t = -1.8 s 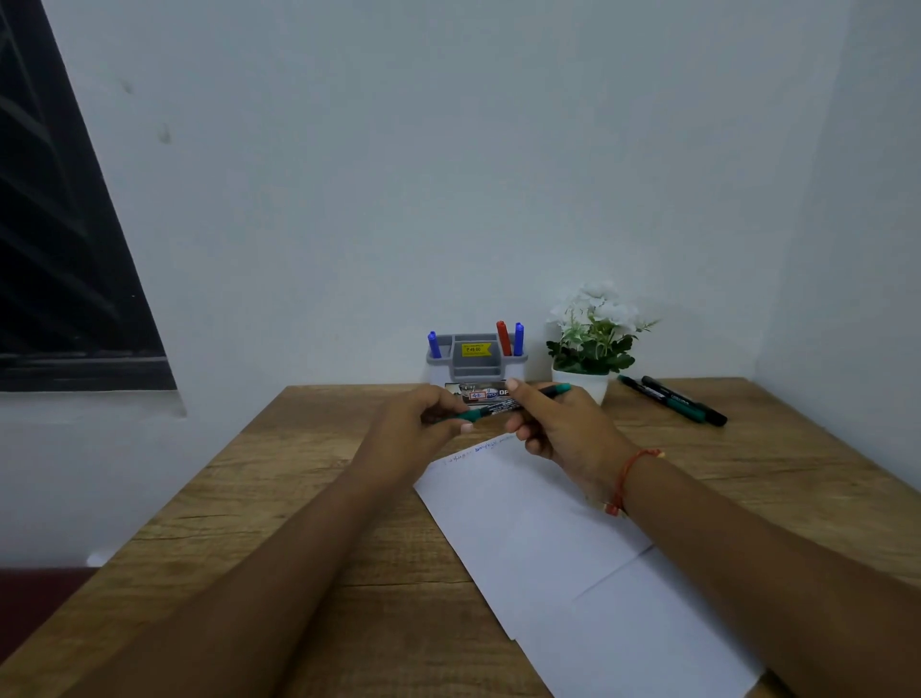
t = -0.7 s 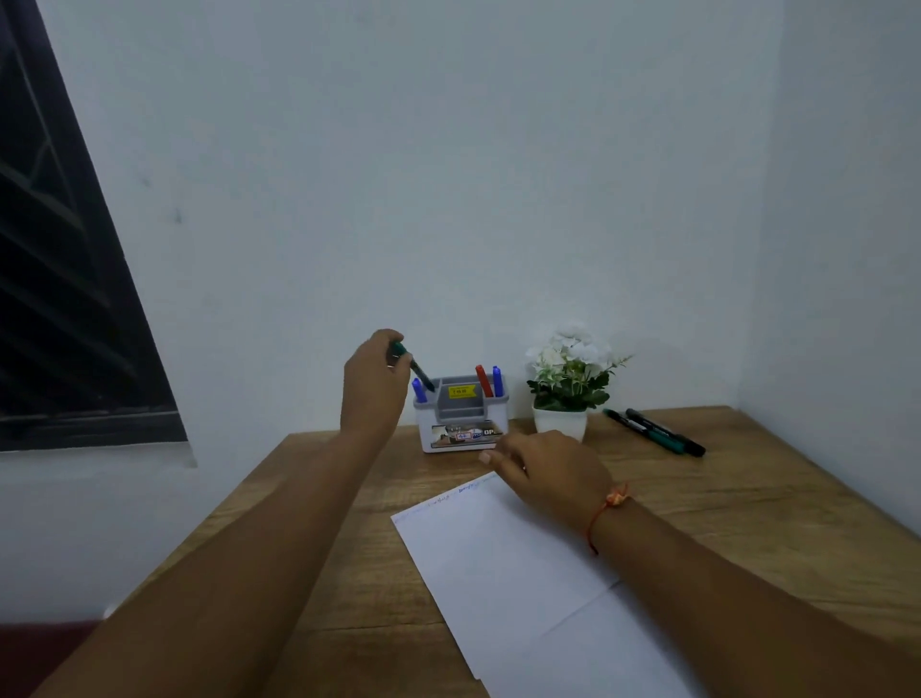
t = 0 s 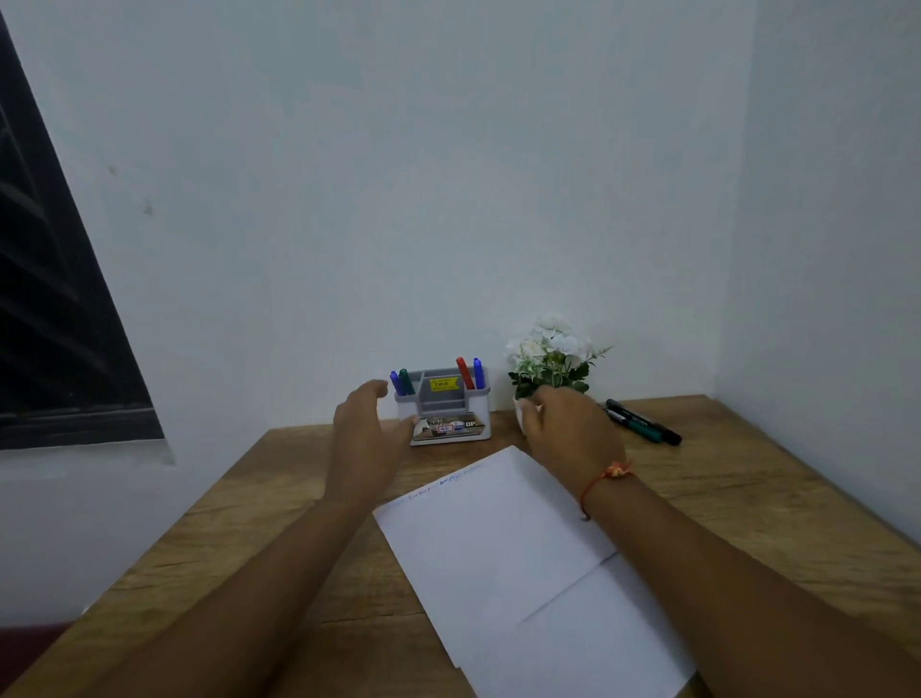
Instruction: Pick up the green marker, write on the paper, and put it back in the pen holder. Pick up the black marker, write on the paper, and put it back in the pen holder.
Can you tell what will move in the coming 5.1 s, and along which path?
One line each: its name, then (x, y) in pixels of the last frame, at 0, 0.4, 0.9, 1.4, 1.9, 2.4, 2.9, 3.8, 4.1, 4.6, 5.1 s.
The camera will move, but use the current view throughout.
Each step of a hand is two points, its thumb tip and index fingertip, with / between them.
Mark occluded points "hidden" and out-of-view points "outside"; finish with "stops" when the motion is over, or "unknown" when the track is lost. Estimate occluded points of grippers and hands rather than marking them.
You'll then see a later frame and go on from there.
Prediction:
black marker: (645, 422) (645, 422) (625, 425) (624, 408) (576, 348) (482, 425) (478, 437) (489, 433) (485, 442) (489, 440) (490, 422)
black marker cap: hidden hidden hidden hidden hidden hidden hidden (426, 445) (396, 473) (398, 478) (395, 484)
left hand: (412, 415)/(386, 382) (417, 460)/(416, 446) (425, 467)/(418, 450) (428, 467)/(419, 448) (434, 452)/(427, 436) (443, 450)/(448, 433) (447, 458)/(450, 430) (432, 453)/(439, 432) (399, 474)/(409, 463) (404, 477)/(401, 455) (389, 498)/(404, 470)
right hand: (524, 398)/(537, 415) (652, 422)/(656, 424) (627, 432)/(643, 431) (626, 411)/(647, 433) (564, 354)/(552, 362) (463, 433)/(469, 425) (458, 414)/(447, 422) (472, 406)/(447, 415) (507, 383)/(458, 421) (501, 383)/(466, 439) (460, 410)/(463, 420)

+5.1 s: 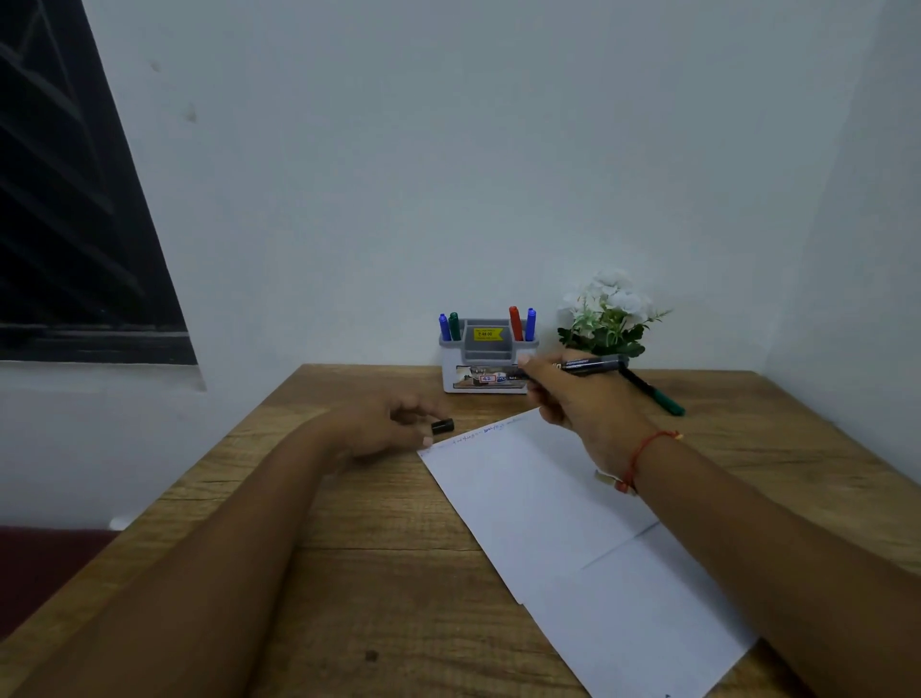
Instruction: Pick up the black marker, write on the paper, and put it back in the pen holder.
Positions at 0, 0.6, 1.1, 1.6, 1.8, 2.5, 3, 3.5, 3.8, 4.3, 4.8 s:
black marker: (571, 367) (577, 388) (570, 394) (572, 394) (575, 392) (577, 391) (578, 392) (581, 389) stops
left hand: (435, 439)/(451, 413) (458, 436)/(456, 391) (457, 432)/(448, 395) stops
right hand: (521, 356)/(520, 368) (551, 396)/(549, 402) (542, 403)/(553, 422) (544, 403)/(550, 421) (547, 402)/(552, 421) (549, 401)/(557, 420) (552, 402)/(563, 418) (556, 401)/(563, 416) stops

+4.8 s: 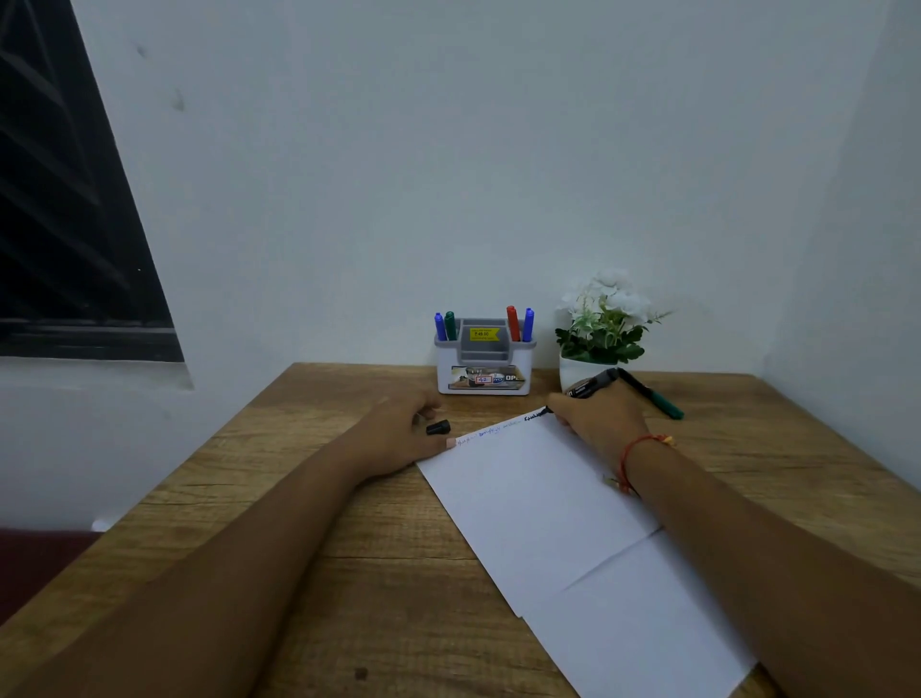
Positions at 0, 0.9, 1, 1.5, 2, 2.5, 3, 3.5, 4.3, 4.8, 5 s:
black marker: (583, 390) (587, 390) (586, 388) (590, 387) (588, 373) (528, 390) (515, 392) (522, 382) (469, 342) (469, 344) (476, 335)
black marker cap: (437, 427) (437, 427) (437, 427) (437, 428) (438, 426) (438, 408) (455, 400) hidden hidden hidden hidden
left hand: (456, 438)/(445, 398) (456, 437)/(445, 399) (456, 437)/(445, 399) (455, 437)/(444, 400) (449, 428)/(442, 405) (439, 412)/(451, 400) (454, 407)/(462, 391) (467, 399)/(476, 384) (438, 344)/(438, 325) (449, 331)/(447, 313) (465, 319)/(463, 313)
right hand: (555, 402)/(562, 414) (563, 399)/(569, 414) (563, 399)/(569, 414) (560, 396)/(571, 410) (549, 367)/(560, 375) (518, 374)/(512, 387) (513, 372)/(507, 385) (519, 365)/(511, 380) (557, 350)/(545, 384) (526, 374)/(531, 390) (526, 377)/(531, 384)

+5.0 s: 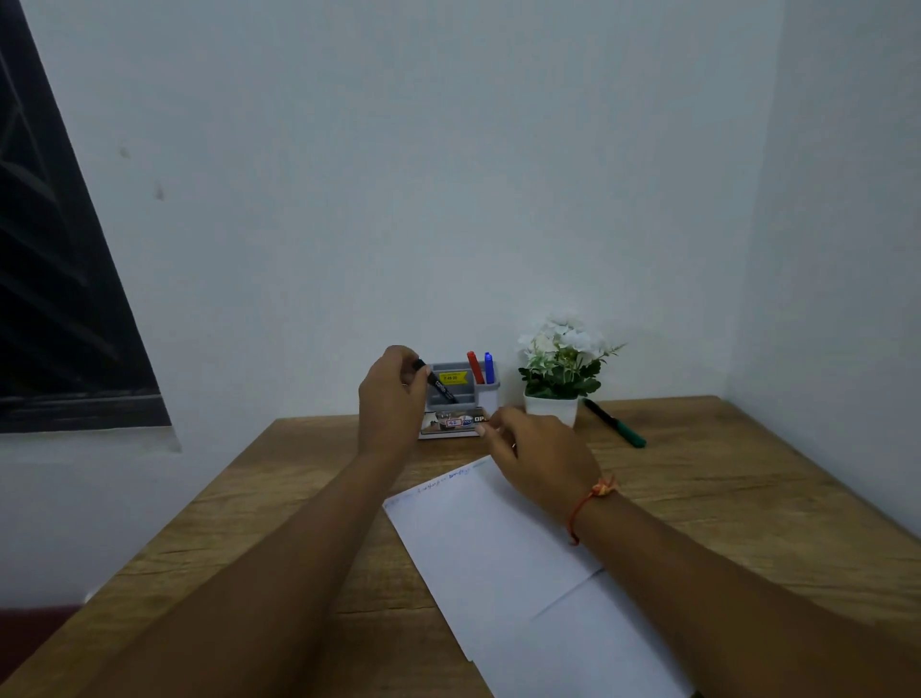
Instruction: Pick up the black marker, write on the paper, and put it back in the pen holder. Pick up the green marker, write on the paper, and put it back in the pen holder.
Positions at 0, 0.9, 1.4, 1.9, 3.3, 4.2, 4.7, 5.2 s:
green marker: (614, 423) (614, 423) (594, 423) (515, 418) (477, 457) (423, 449) (429, 471) (426, 471)
left hand: (423, 369)/(421, 364) (431, 445)/(427, 424) (444, 457)/(441, 436) (441, 436)/(441, 426) (409, 469)/(404, 457) (404, 494)/(407, 482) (402, 500)/(409, 489) (398, 505)/(408, 489)
right hand: (482, 419)/(491, 425) (602, 420)/(611, 420) (604, 417)/(610, 416) (512, 393)/(518, 397) (472, 450)/(467, 449) (403, 467)/(397, 490) (408, 501)/(414, 502) (402, 499)/(415, 516)

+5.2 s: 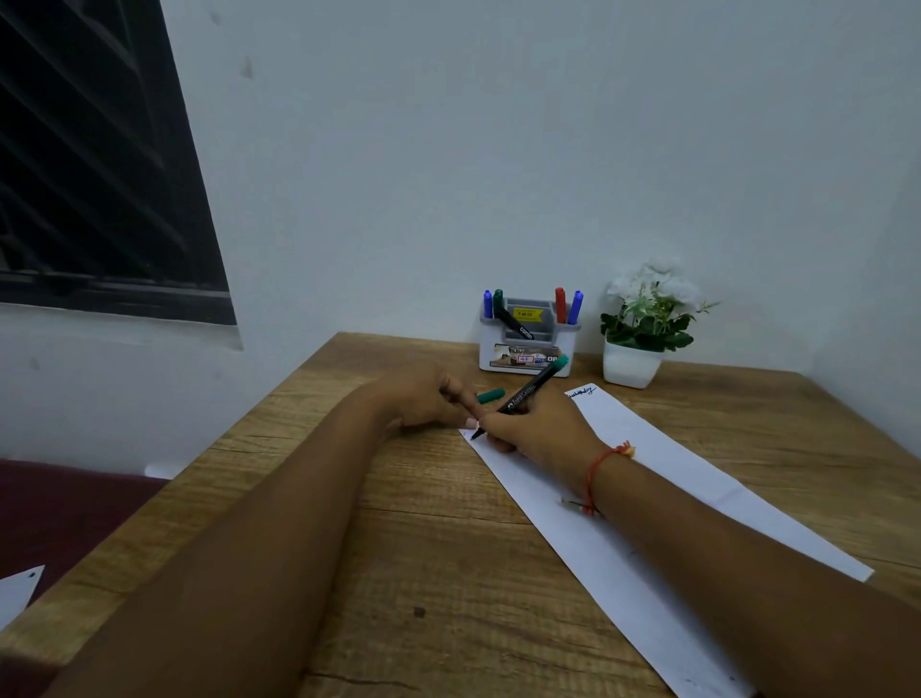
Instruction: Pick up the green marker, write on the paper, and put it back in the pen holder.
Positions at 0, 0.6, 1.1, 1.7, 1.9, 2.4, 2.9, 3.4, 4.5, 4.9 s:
right hand: (483, 423)/(494, 440) (475, 420)/(486, 419) (475, 423)/(491, 422) (471, 418)/(496, 418) (470, 417)/(497, 418) (473, 418)/(495, 424) (472, 421)/(494, 422) (488, 416)/(495, 417) stops

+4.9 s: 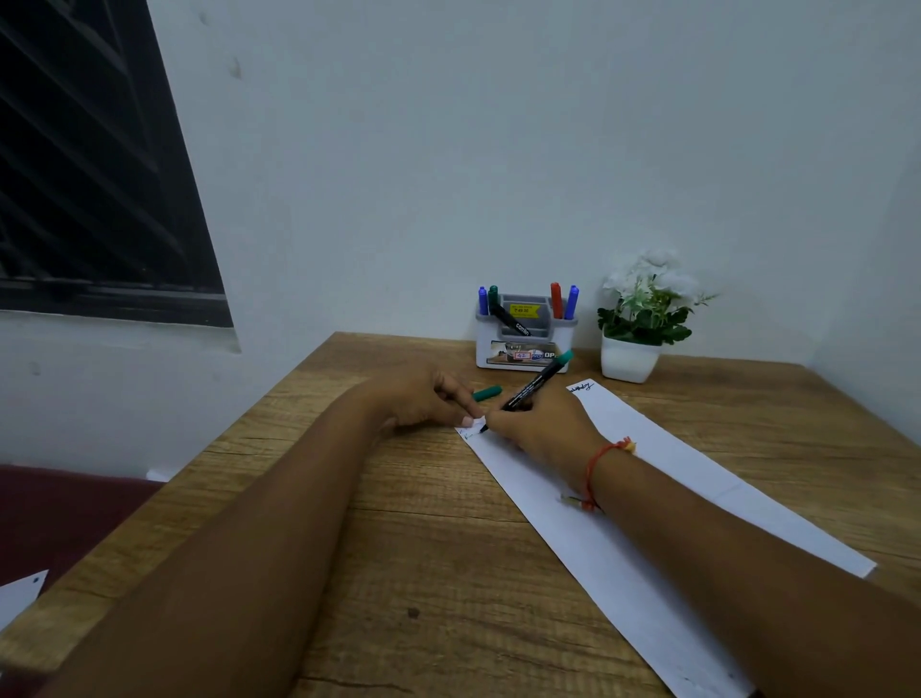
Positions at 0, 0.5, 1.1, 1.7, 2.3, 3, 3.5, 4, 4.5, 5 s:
green marker: (528, 390) (530, 386) (531, 384) (537, 380) (566, 374) (589, 353) (575, 353) (573, 354) (560, 316) (519, 270)
green marker cap: (486, 393) (486, 393) (486, 392) (488, 394) (490, 393) (501, 364) (517, 363) hidden hidden hidden
left hand: (472, 427)/(483, 413) (470, 426)/(481, 414) (471, 426)/(481, 413) (470, 427)/(480, 413) (483, 395)/(484, 380) (483, 363)/(496, 360) (497, 368)/(509, 357) (512, 373)/(520, 352) (507, 333)/(504, 314) (495, 263)/(488, 238)
right hand: (481, 410)/(498, 416) (478, 402)/(496, 418) (489, 406)/(499, 420) (504, 400)/(502, 410) (542, 370)/(542, 373) (596, 330)/(574, 351) (584, 334)/(568, 349) (574, 331)/(560, 360) (605, 322)/(571, 350) (552, 361)/(563, 380)

